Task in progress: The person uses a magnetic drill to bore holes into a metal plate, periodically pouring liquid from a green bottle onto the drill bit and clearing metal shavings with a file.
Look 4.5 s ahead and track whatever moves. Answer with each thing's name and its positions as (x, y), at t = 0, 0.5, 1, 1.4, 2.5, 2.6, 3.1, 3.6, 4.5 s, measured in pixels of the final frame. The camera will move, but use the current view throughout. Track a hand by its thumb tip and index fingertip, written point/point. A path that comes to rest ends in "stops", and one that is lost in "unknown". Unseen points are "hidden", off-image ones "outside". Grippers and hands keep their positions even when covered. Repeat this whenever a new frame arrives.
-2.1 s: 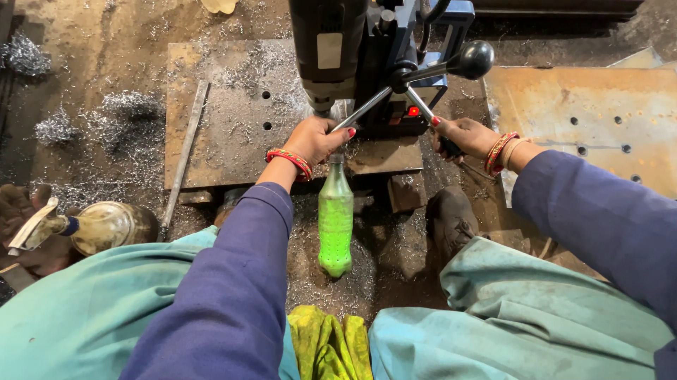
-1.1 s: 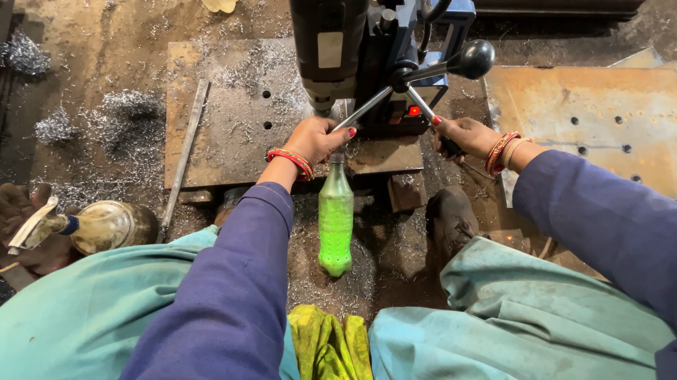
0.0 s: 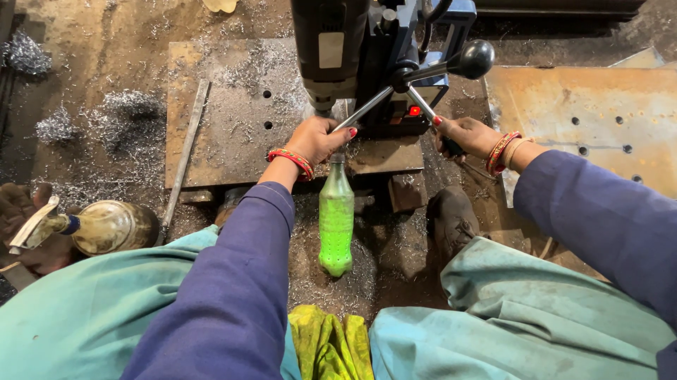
green plastic bottle: (336, 218) (336, 218) (336, 218) (336, 218) (336, 218) (336, 218) (335, 211) (341, 213) (346, 209)
left hand: (352, 133)/(344, 138) (352, 133)/(343, 140) (352, 132)/(344, 141) (351, 132)/(346, 138) (353, 130)/(338, 133) (344, 128)/(321, 130) (356, 228)/(314, 225) (360, 230)/(323, 227) (360, 220)/(331, 220)

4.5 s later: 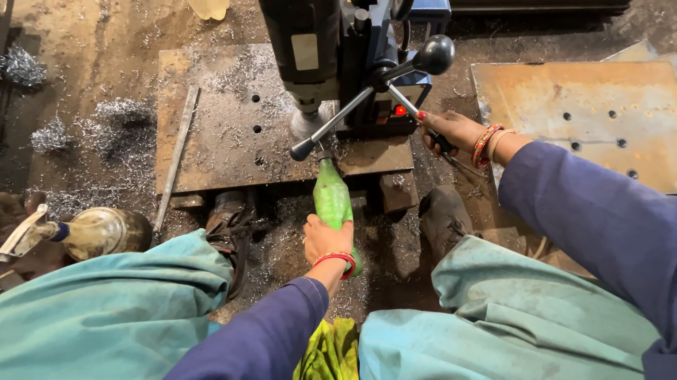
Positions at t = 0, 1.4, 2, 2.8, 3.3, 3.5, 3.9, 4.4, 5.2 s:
green plastic bottle: (334, 211) (335, 212) (330, 225) stops
left hand: (349, 222)/(320, 222) (351, 224)/(321, 227) (304, 171)/(279, 147) (320, 145)/(306, 150) (329, 148)/(323, 151) stops

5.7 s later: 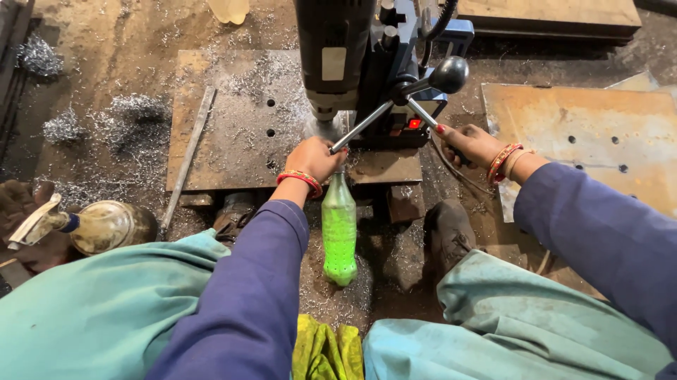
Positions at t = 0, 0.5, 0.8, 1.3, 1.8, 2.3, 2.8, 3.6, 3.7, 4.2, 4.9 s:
three-spoke drill feed handle: (401, 93) (401, 95) (396, 93) (395, 95) (398, 93) (399, 93) (402, 95) (411, 98) (410, 98) (397, 93) (384, 92)
left hand: (345, 155)/(336, 158) (352, 157)/(344, 161) (356, 158)/(350, 163) (357, 158)/(344, 166) (337, 159)/(322, 156) (324, 150)/(306, 142) (349, 117)/(325, 108) (428, 83)/(408, 59) (448, 77)/(431, 46) (544, 103)/(540, 94) (405, 175)/(402, 177)
right hand: (439, 127)/(452, 158) (449, 127)/(461, 146) (438, 106)/(453, 87) (381, 92)/(377, 79) (444, 76)/(442, 74) (483, 83)/(488, 79) (498, 122)/(511, 111) (476, 153)/(489, 137) (467, 158)/(478, 142) (432, 193)/(434, 188) (424, 280)/(425, 274)

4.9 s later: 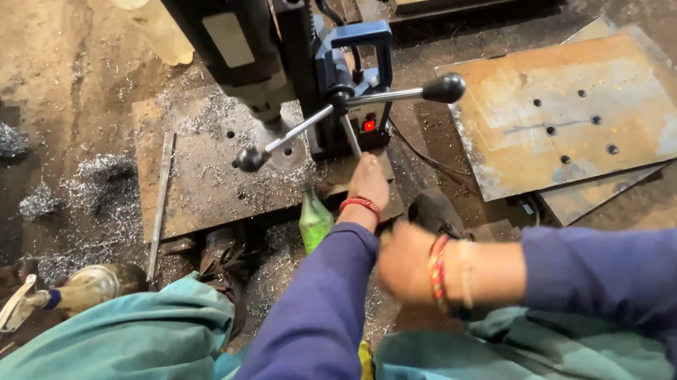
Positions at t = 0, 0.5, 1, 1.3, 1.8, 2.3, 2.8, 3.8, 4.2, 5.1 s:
flat metal file: (161, 204) (161, 204) (161, 204) (161, 204) (161, 204) (166, 200) (191, 197) (183, 195) (173, 207) (170, 179)
left hand: (379, 177)/(378, 179) (348, 182)/(359, 154) (335, 176)/(348, 155) (363, 169)/(347, 168) (229, 216)/(213, 211) (189, 248)/(178, 253) (206, 216)/(213, 219) (136, 250)/(156, 229) (120, 252)/(140, 226) (108, 227)/(136, 198)
right hand: (405, 280)/(405, 274) (408, 119)/(432, 115) (410, 123)/(428, 117) (408, 123)/(428, 119) (408, 120)/(431, 119) (409, 123)/(430, 119) (406, 121)/(429, 119) (406, 119)/(429, 119) (405, 121)/(428, 120) (403, 124)/(426, 124)

